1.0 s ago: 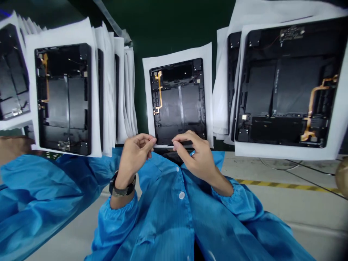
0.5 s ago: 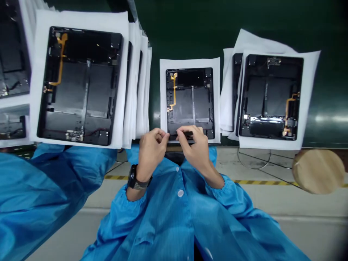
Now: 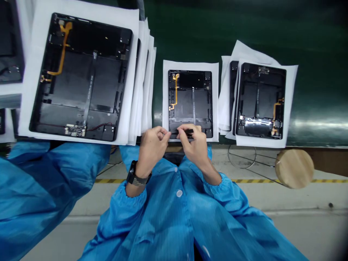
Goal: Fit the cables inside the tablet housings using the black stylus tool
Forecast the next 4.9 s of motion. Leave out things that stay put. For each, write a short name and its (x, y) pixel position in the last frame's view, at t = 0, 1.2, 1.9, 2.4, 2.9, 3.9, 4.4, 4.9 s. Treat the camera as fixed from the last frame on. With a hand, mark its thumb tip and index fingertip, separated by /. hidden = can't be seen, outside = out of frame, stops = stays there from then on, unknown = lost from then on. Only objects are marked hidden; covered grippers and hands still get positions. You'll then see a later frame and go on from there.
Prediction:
black stylus tool: (186, 132) (199, 130) (199, 130) (200, 131) (234, 138) (226, 134) stops
black tablet housing with white sheet: (190, 104) (190, 104) (190, 104) (190, 104) (192, 107) (201, 105) stops
left hand: (171, 133)/(168, 137) (174, 133)/(167, 138) (181, 133)/(167, 134) (182, 134)/(166, 130) (183, 132)/(175, 123) (200, 131)/(201, 132) (202, 132)/(204, 134) (200, 133)/(205, 134)
right hand: (180, 130)/(178, 132) (194, 130)/(190, 130) (195, 130)/(191, 130) (196, 130)/(192, 130) (228, 135)/(225, 133) (223, 132)/(218, 129) (220, 134)/(215, 131) (222, 135)/(216, 132)

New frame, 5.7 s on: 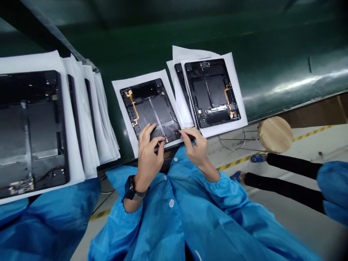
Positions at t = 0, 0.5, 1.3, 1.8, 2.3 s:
black stylus tool: (188, 136) (177, 132) (181, 134) stops
right hand: (183, 134)/(178, 134) (173, 131)/(171, 135) stops

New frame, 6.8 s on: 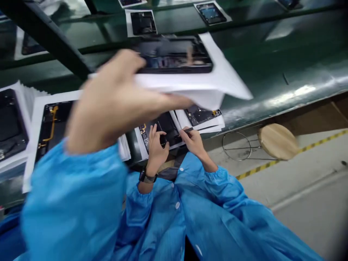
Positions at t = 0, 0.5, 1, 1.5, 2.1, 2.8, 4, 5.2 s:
black stylus tool: (186, 131) (177, 136) (176, 137) (178, 134) (179, 133) (182, 130) (187, 132) (180, 136)
left hand: (173, 139)/(170, 131) (166, 143)/(165, 135) (167, 142)/(166, 135) (168, 142)/(166, 135) (169, 141)/(166, 134) (169, 139)/(165, 132) (158, 140)/(151, 131) (145, 144)/(142, 147)
right hand: (180, 131)/(181, 138) (172, 137)/(174, 141) (172, 137)/(174, 141) (173, 136)/(175, 140) (174, 133)/(178, 138) (176, 131)/(180, 137) (182, 131)/(181, 136) (177, 136)/(175, 139)

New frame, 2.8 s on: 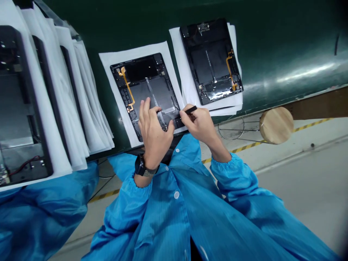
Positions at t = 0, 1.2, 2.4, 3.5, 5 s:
black stylus tool: (188, 112) (196, 114) (185, 119) (193, 116) (207, 93)
left hand: (168, 122)/(164, 112) (154, 124)/(143, 111) (136, 126)/(131, 130) (133, 122)/(130, 125) unknown
right hand: (180, 112)/(185, 120) (189, 113)/(187, 119) (180, 119)/(178, 123) (188, 115)/(184, 119) (194, 86)/(189, 95)

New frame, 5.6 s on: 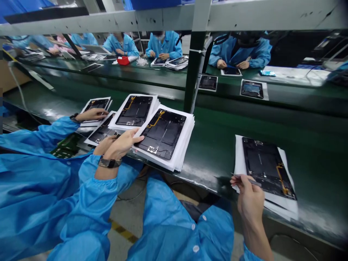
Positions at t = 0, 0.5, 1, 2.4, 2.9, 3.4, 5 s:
black stylus tool: (249, 181) (264, 189) (339, 218) hidden (304, 217) (254, 201) (231, 209)
black tablet housing with white sheet: (268, 167) (268, 167) (268, 167) (234, 160) (213, 163) (213, 161) (220, 168)
left hand: (149, 139)/(149, 134) (142, 135)/(143, 131) (229, 188)/(225, 176) (215, 159)/(211, 161) (193, 168)/(192, 168) (194, 177)/(198, 174) unknown
right hand: (241, 175)/(236, 178) (255, 182)/(251, 185) (333, 209)/(324, 207) unknown

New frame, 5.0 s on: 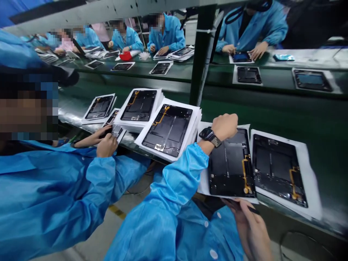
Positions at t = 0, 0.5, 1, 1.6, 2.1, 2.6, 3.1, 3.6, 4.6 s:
black stylus tool: (245, 206) (232, 154) (225, 120) (253, 184) (232, 183) (234, 183) (234, 181) (236, 182) (238, 182)
black tablet housing with white sheet: (231, 162) (245, 166) (218, 156) (218, 153) stops

